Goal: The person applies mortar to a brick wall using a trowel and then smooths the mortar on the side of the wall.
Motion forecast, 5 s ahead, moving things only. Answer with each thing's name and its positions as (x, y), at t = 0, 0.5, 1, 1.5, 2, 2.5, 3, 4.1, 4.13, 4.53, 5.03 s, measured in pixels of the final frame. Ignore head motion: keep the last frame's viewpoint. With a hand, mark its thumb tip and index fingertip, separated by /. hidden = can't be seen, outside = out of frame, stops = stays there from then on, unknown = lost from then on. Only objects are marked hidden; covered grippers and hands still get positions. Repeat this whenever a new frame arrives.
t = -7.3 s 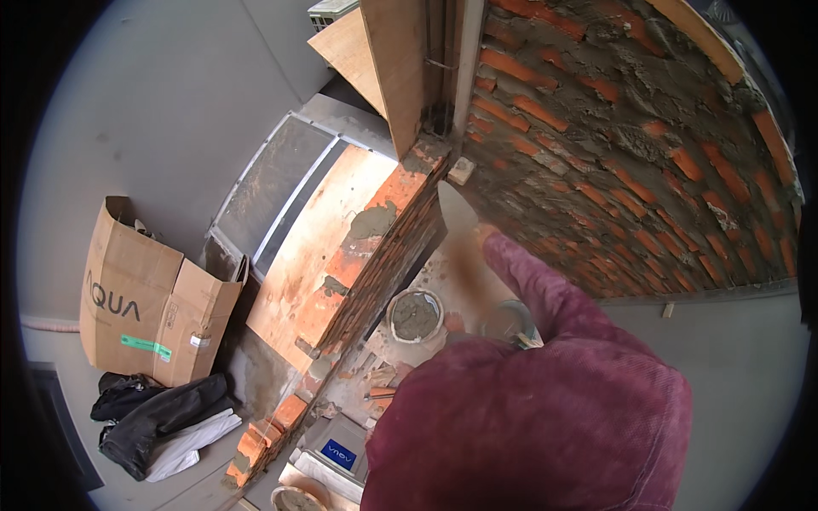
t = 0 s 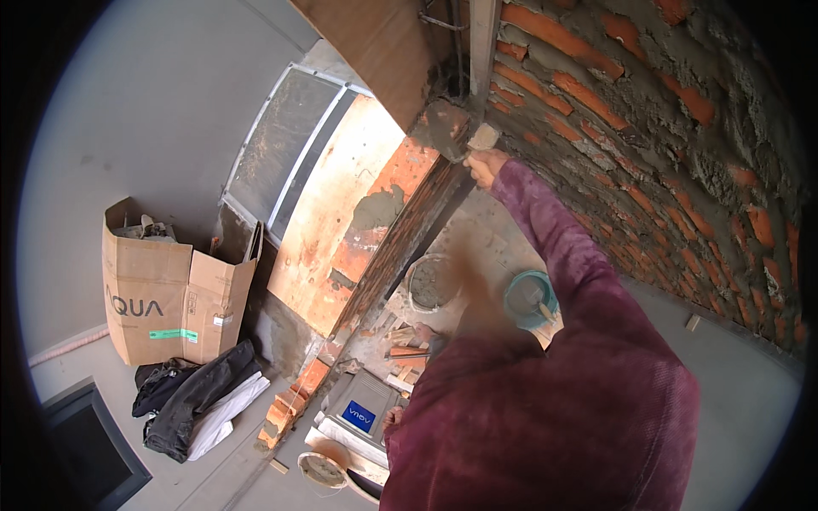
wooden-handled pointed trowel: (450, 147) (444, 123) (448, 118) (458, 117) (448, 122) (442, 117) (442, 114) (441, 91) (437, 85) (458, 81) (444, 95)
right hand: (472, 151)/(467, 164) (471, 130)/(456, 135) (461, 123)/(445, 132) (478, 125)/(464, 121) (474, 131)/(454, 137) (461, 123)/(443, 128) (457, 120)/(441, 130) (457, 80)/(455, 92) (457, 74)/(455, 84) (468, 61)/(461, 65) (460, 92)/(454, 89)

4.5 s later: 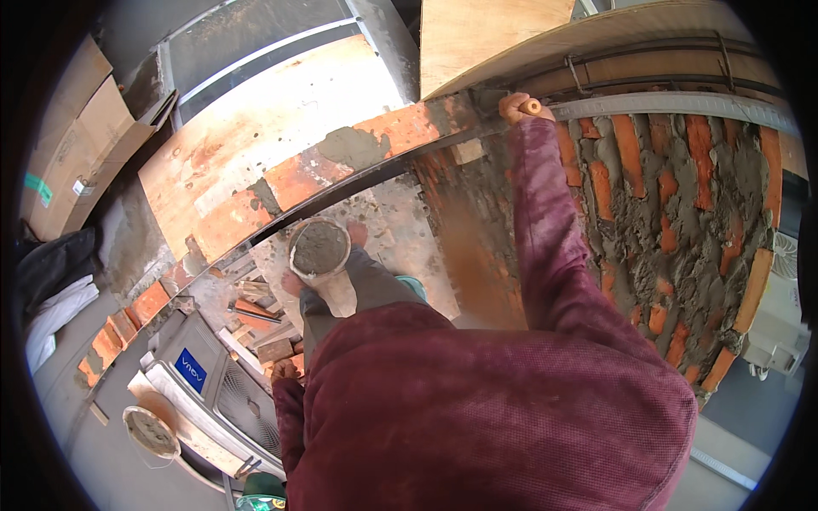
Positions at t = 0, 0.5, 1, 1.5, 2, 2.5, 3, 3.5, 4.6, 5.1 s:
wooden-handled pointed trowel: (501, 100) (500, 105) (454, 119) (441, 122) (439, 253) (425, 233) (405, 246) (478, 318) (347, 340) (468, 354)
beige mortar bucket: (152, 431) (152, 431) (152, 431) (152, 431) (152, 431) (152, 431) (152, 431) (156, 432) (264, 369) (276, 318)
left hand: (288, 361)/(288, 363) (259, 346)/(261, 347) (255, 370)/(256, 376) (265, 374)/(267, 380) (306, 379)/(306, 377) (315, 379)/(312, 376) (230, 388)/(225, 387) (157, 439)/(168, 447) (202, 389)/(217, 407) (262, 318)/(269, 325)
right hand: (523, 95)/(516, 93) (515, 113)/(510, 107) (467, 125)/(464, 117) (441, 158)/(437, 153) (451, 272)/(456, 267) (439, 257)/(440, 257) (430, 267)/(430, 265) (493, 343)/(496, 341) (373, 381)/(376, 370) (467, 381)/(469, 380)

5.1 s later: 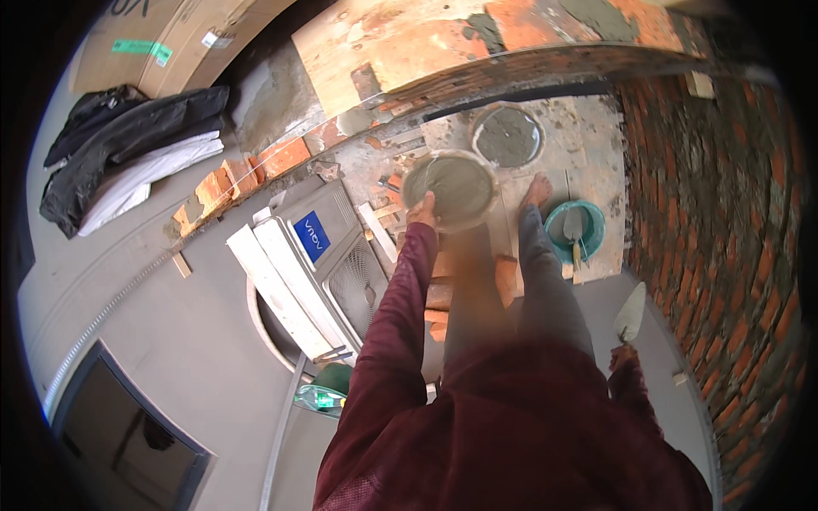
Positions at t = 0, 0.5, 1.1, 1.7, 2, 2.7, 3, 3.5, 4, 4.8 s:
wooden-handled pointed trowel: (629, 319) (606, 273) (601, 256) (592, 250) (585, 245) (577, 247) (597, 240) (606, 207) (613, 179) (594, 172)
beige mortar bucket: (450, 190) (336, 191) (313, 144) (306, 127) (312, 119) (308, 125) stops
left hand: (425, 190)/(431, 202) (350, 194)/(345, 211) (309, 160)/(302, 167) (298, 143)/(290, 152) (313, 136)/(304, 147) (318, 137)/(306, 137) (321, 158)/(290, 154) (402, 284)/(395, 279) (435, 251)/(433, 246) (434, 266)/(431, 262)
right hand: (615, 349)/(616, 350) (602, 308)/(607, 303) (600, 297)/(606, 289) (592, 288)/(599, 275) (580, 284)/(588, 274) (579, 289)/(586, 282) (591, 282)/(599, 276) (592, 279)/(595, 272) (612, 222)/(611, 213) (594, 202)/(602, 195)

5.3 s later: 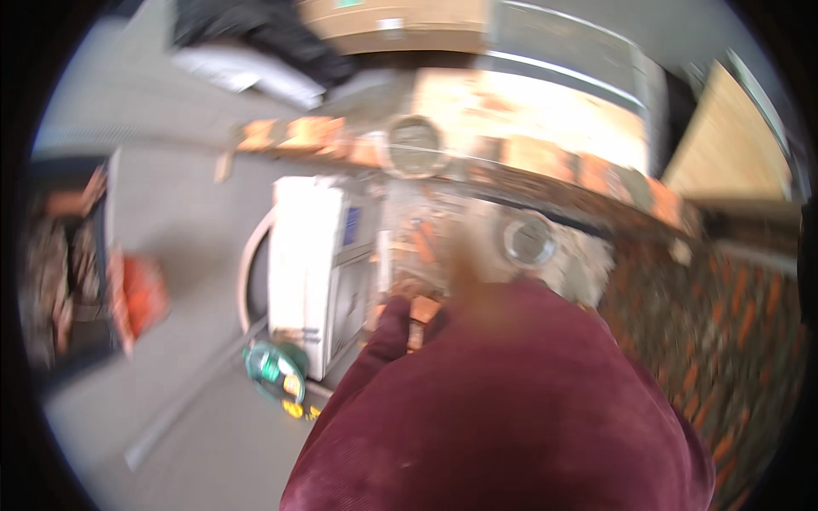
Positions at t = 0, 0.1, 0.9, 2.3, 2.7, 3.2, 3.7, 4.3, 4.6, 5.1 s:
wooden-handled pointed trowel: (579, 284) (580, 271) (598, 291) (573, 341) (599, 292) (558, 284) (570, 280) (599, 303) (674, 260) (660, 289)
orange mortar bucket: (137, 296) (137, 296) (266, 249) (605, 274) (594, 265) (588, 262) stops
left hand: (413, 288)/(412, 285) (398, 265)/(397, 267) (222, 252)/(235, 256) (595, 266)/(587, 273) (585, 250)/(578, 258) (487, 296)/(492, 285) (476, 283)/(482, 274) (485, 287)/(485, 274) (491, 290)/(489, 281) (481, 312)/(482, 290)
right hand: (568, 312)/(570, 309) (574, 301)/(573, 302) (593, 316)/(597, 313) (559, 362)/(566, 358) (593, 310)/(596, 307) (556, 288)/(557, 288) (557, 292)/(560, 293) (590, 330)/(597, 325) (672, 304)/(670, 301) (652, 317)/(650, 320)

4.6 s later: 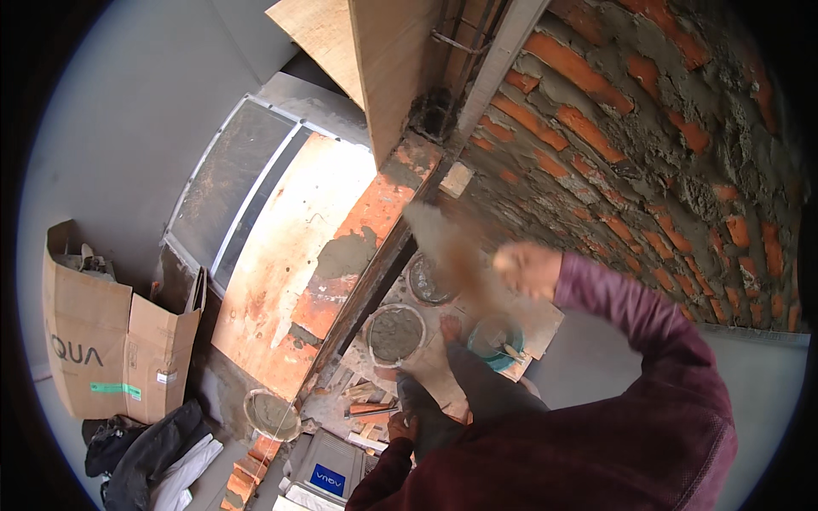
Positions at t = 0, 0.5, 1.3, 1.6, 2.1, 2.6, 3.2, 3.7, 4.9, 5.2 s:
wooden-handled pointed trowel: (445, 243) (484, 253) (444, 295) (453, 289) (452, 242) (477, 266) (446, 295) (453, 293) (476, 274) (448, 284)
left hand: (417, 417)/(409, 411) (436, 427)/(419, 413) (416, 427)/(405, 417) (414, 421)/(404, 412) (423, 410)/(413, 401) (432, 424)/(417, 409) (418, 425)/(408, 416) (415, 423)/(405, 412) (430, 421)/(416, 409) (422, 425)/(412, 415)
right hand: (502, 272)/(499, 267) (512, 286)/(516, 285) (449, 308)/(450, 306) (462, 317)/(465, 313) (504, 272)/(500, 274) (506, 295)/(507, 291) (450, 312)/(453, 306) (460, 319)/(463, 315) (497, 294)/(496, 286) (456, 294)/(458, 292)

